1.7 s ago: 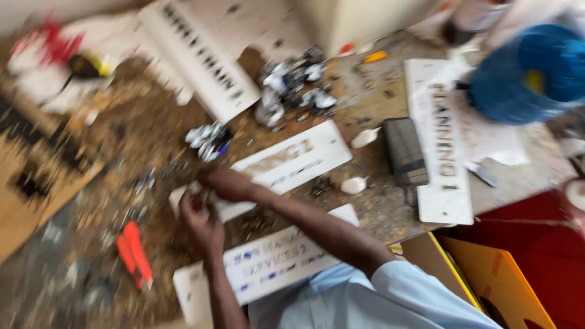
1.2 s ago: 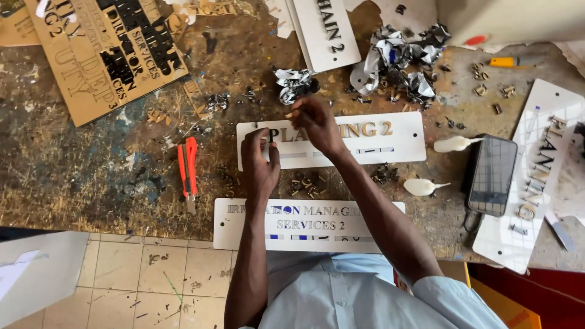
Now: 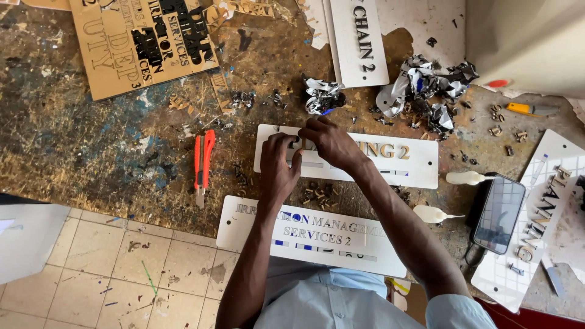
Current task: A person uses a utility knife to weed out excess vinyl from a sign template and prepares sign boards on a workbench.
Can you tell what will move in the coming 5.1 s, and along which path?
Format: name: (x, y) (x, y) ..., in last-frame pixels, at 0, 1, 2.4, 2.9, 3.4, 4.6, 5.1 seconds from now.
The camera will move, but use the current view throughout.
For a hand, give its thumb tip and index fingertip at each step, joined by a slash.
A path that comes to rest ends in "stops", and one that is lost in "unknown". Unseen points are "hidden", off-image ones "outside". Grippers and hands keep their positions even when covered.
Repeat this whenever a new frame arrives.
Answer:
left hand: (299, 149)/(296, 139) (300, 150)/(296, 141) (299, 148)/(298, 141) (301, 150)/(298, 142) (318, 153)/(307, 132) (323, 157)/(315, 146) (320, 153)/(313, 142)
right hand: (309, 133)/(299, 137) (306, 137)/(304, 139) (363, 115)/(351, 112) (328, 140)/(322, 137) stops

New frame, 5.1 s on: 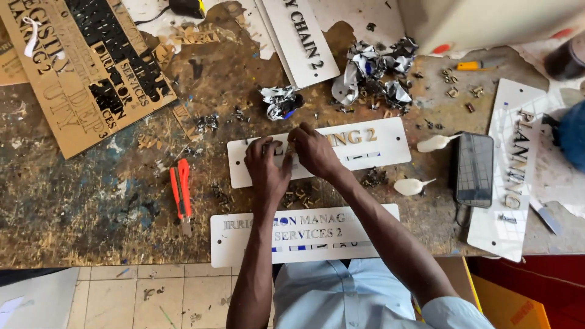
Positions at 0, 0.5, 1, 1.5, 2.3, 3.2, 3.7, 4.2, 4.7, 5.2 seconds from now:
right hand: (295, 142)/(290, 141) (296, 141)/(292, 142) (292, 142)/(291, 143) (327, 130)/(322, 127) (303, 138)/(299, 139) (304, 138)/(299, 139) (307, 136)/(303, 138) (307, 137)/(302, 141) (303, 138)/(302, 139) (325, 118)/(322, 119)

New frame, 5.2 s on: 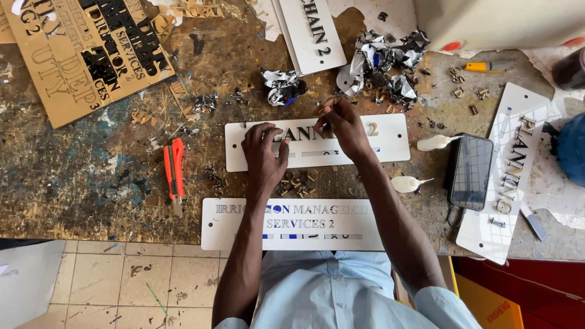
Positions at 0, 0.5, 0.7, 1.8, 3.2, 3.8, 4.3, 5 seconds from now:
right hand: (325, 109)/(322, 108) (326, 79)/(322, 79) (332, 91)/(327, 84) (315, 126)/(312, 129) (318, 128)/(318, 128) (316, 126)/(313, 130) (316, 127)/(312, 128) (317, 129)/(316, 131)

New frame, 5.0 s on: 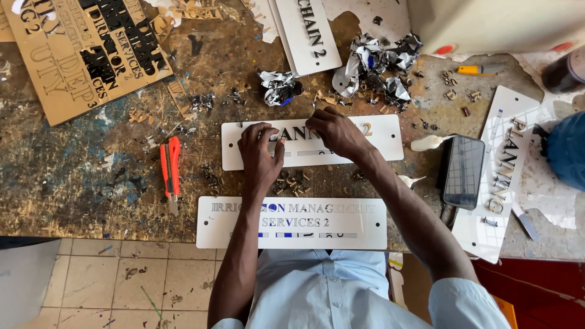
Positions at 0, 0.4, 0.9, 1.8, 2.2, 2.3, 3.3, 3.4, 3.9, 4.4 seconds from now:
left hand: (281, 140)/(278, 133) (281, 140)/(278, 134) (282, 142)/(278, 135) (280, 141)/(277, 134) (279, 141)/(276, 135) (279, 142)/(277, 135) (315, 142)/(314, 133) stops
right hand: (311, 128)/(310, 130) (314, 127)/(314, 126) (316, 128)/(311, 130) (332, 105)/(327, 105) (323, 109)/(324, 107) (323, 111)/(323, 110) (328, 127)/(326, 128) stops

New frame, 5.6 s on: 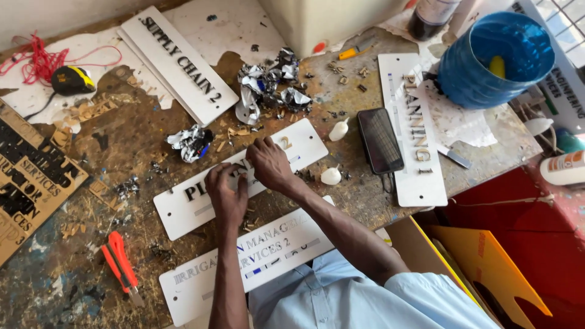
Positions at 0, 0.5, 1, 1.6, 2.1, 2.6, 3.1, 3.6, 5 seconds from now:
white "PLANNING 2" sign board: (241, 178) (241, 178) (241, 178) (241, 178) (241, 178) (241, 178) (209, 178) (193, 194) (167, 199)
left hand: (243, 175)/(239, 170) (243, 159)/(246, 151) (246, 157)/(250, 154) (239, 165)/(242, 156) (192, 183)/(189, 176) (145, 218)/(143, 213) (133, 210)/(108, 206) (71, 249)/(64, 240) (95, 246)/(92, 250)
right hand: (254, 160)/(252, 159) (266, 155)/(259, 147) (259, 154)/(251, 147) (257, 158)/(253, 152) (232, 188)/(220, 162) (213, 190)/(191, 174) (181, 196)/(151, 180) (161, 212)/(129, 203) (138, 210)/(100, 203)

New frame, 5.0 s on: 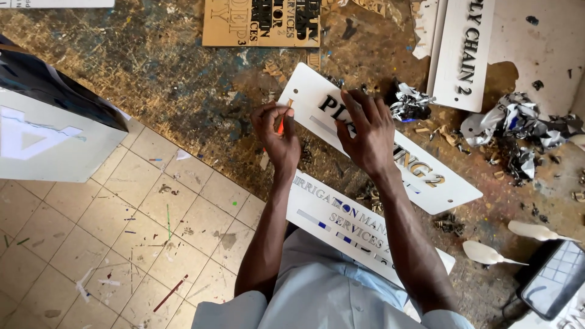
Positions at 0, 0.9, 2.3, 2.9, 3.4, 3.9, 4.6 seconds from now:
white "PLANNING 2" sign board: (377, 139) (391, 124) (391, 144) (394, 153) (399, 156) (411, 160) (411, 160)
left hand: (292, 110)/(290, 110) (336, 107)/(317, 73) (356, 138)/(352, 133) (353, 148)/(345, 141) (356, 156)/(315, 134) (420, 172)/(420, 156) (410, 162)/(414, 152)
right hand: (341, 119)/(341, 92) (367, 105)/(381, 75) (427, 161)/(427, 158) (421, 163)/(423, 159) (427, 166)/(429, 162) (453, 172)/(446, 168) (434, 157)/(428, 158)

